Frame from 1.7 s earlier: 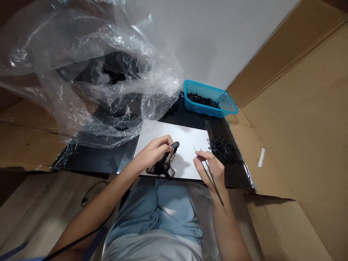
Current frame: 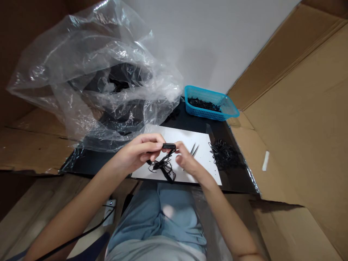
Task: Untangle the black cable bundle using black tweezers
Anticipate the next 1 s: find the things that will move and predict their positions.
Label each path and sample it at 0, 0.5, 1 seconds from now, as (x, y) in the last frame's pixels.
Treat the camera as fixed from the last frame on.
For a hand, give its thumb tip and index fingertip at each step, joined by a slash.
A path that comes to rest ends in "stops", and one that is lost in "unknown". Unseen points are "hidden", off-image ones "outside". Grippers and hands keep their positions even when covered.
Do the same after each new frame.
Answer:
left hand: (167, 147)/(162, 153) (153, 153)/(149, 160) (168, 161)/(166, 164)
right hand: (173, 154)/(170, 152) (179, 159)/(179, 170) (170, 168)/(174, 176)

